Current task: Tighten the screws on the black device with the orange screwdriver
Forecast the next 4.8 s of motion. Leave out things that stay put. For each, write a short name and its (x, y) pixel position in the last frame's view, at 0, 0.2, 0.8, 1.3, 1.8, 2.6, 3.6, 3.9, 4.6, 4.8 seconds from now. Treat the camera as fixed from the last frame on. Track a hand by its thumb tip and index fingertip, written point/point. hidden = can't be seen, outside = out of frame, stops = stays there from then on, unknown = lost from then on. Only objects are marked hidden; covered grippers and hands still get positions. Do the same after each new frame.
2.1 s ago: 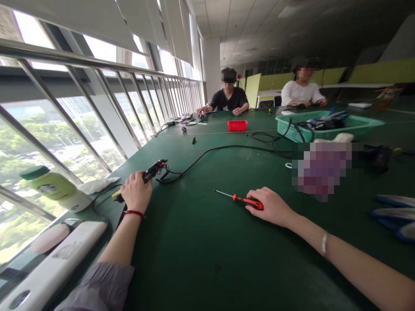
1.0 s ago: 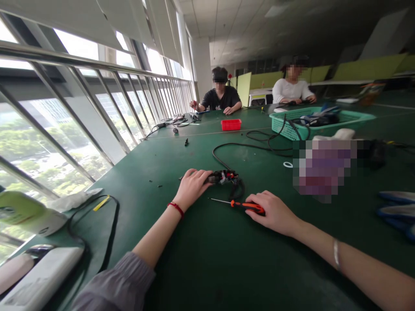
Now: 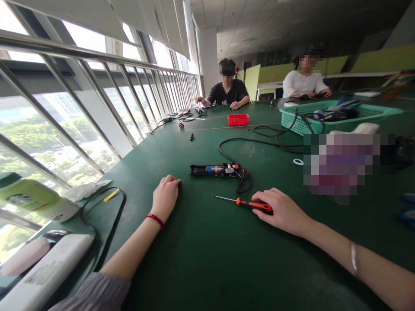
orange and black screwdriver: (252, 204) (253, 201) (270, 179) (266, 185) (261, 192) stops
left hand: (177, 184)/(182, 184) (202, 193)/(207, 192) (226, 187)/(229, 185) (213, 178)/(214, 175) (215, 173)/(218, 171) (218, 174)/(221, 173) (223, 188)/(224, 187) (223, 181)/(223, 182) (224, 178)/(228, 179) (224, 178)/(227, 176)
right hand: (255, 210)/(252, 204) (256, 207)/(253, 202) (269, 185)/(267, 178) (265, 189)/(262, 184) (259, 197)/(257, 192) (256, 200)/(255, 193) (258, 202)/(256, 194) (257, 202)/(255, 194) (255, 202)/(254, 194) (258, 199)/(256, 192)

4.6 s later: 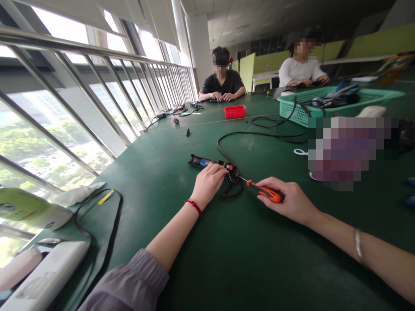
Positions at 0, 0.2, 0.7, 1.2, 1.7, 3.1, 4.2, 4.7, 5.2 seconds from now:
orange and black screwdriver: (261, 189) (262, 188) (265, 186) (264, 183) (265, 182) (265, 183) (261, 187) (262, 186) (262, 180)
left hand: (224, 174)/(228, 174) (224, 174)/(227, 171) (224, 174)/(218, 163) (225, 175)/(217, 167) stops
right hand: (259, 197)/(257, 189) (263, 194)/(259, 187) (271, 193)/(266, 185) (269, 191)/(265, 183) (270, 190)/(266, 183) (273, 188)/(272, 177) (269, 191)/(268, 180) (269, 191)/(268, 181) (270, 190)/(271, 174)

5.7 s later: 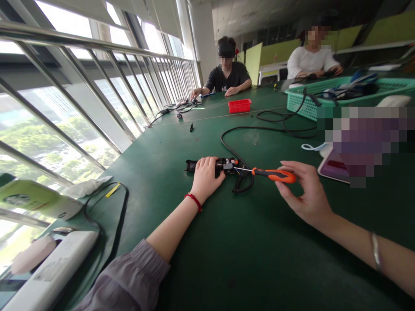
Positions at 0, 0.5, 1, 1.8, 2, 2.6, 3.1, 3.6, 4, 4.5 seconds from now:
right hand: (277, 183)/(279, 165) (273, 187)/(270, 177) (276, 181)/(271, 171) (276, 182)/(273, 168) (275, 183)/(271, 170) (277, 180)/(272, 167) (276, 182)/(275, 162) (274, 184)/(274, 162) stops

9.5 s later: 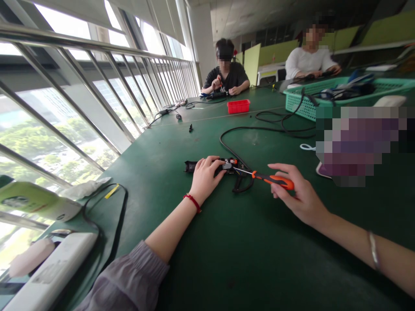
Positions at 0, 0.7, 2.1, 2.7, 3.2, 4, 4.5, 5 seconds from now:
orange and black screwdriver: (267, 179) (268, 178) (267, 178) (265, 182) (257, 154) (245, 136) (245, 136) (240, 134)
right hand: (272, 185)/(269, 169) (274, 183)/(270, 166) (272, 184)/(268, 169) (267, 187)/(268, 168) (251, 144)/(259, 148) (245, 120)/(250, 125) (245, 120)/(250, 126) (241, 124)/(236, 114)

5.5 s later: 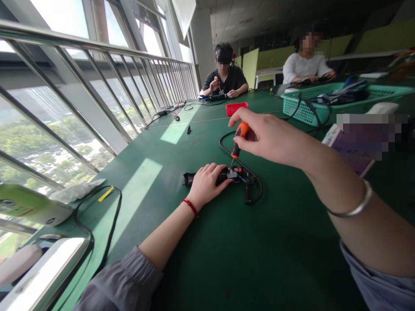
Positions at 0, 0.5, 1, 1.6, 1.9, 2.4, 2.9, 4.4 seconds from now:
orange and black screwdriver: (237, 145) (242, 151) (243, 152) (247, 154) (244, 151) (245, 152) (247, 152) (244, 150)
right hand: (235, 142)/(231, 134) (238, 148)/(238, 140) (238, 152)/(237, 138) (240, 145)/(243, 138) (242, 153)/(240, 142) (241, 151)/(242, 145) (242, 145)/(249, 150) (243, 148)/(242, 142)

